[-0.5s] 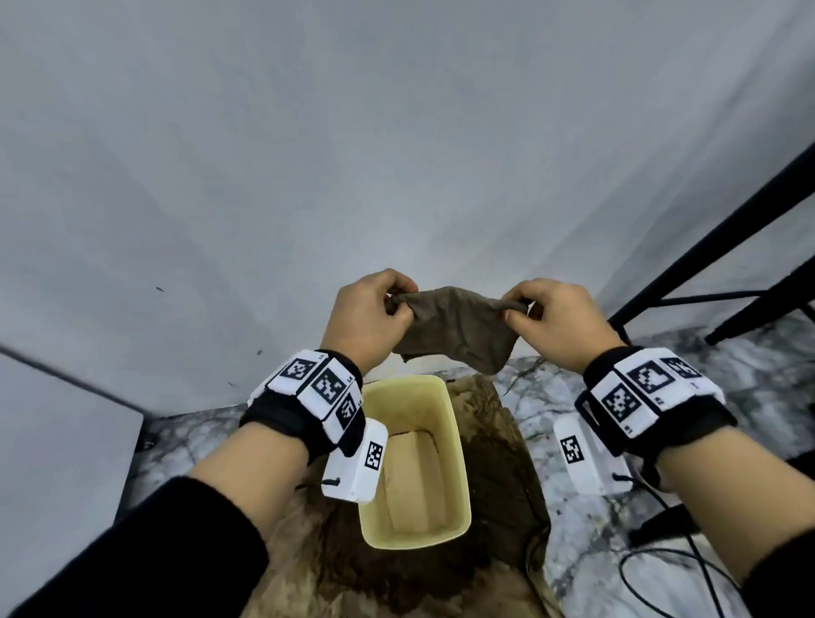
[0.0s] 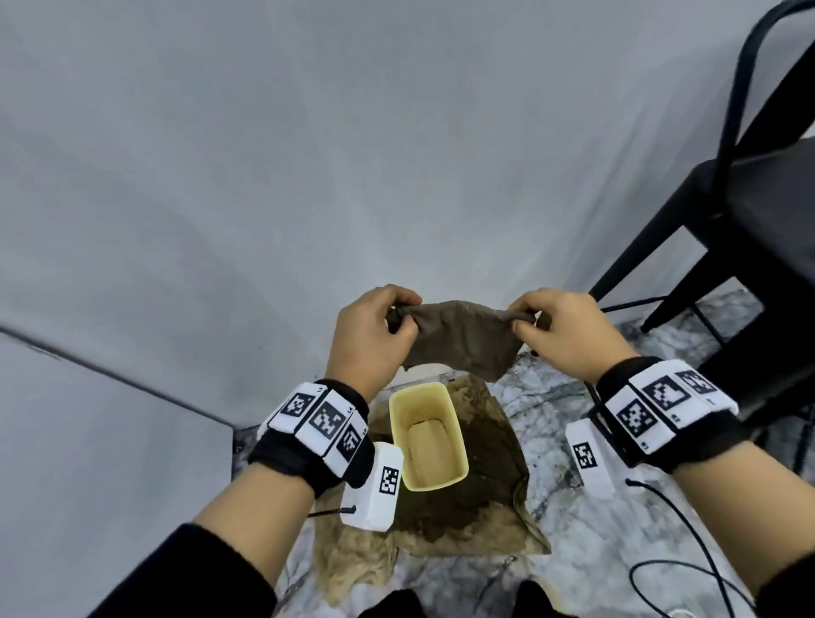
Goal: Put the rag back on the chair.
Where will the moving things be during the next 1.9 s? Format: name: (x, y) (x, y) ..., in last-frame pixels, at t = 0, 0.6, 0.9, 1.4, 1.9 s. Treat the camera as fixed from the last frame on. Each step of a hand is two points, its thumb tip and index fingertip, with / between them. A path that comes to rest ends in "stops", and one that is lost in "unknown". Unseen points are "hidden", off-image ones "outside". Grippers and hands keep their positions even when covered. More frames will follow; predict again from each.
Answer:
brown rag: (462, 336) (551, 293) (730, 267) outside outside
left hand: (406, 317)/(421, 303) (489, 247)/(515, 236) (648, 213)/(679, 205) outside outside
right hand: (517, 321)/(507, 321) (646, 281)/(633, 284) outside outside outside

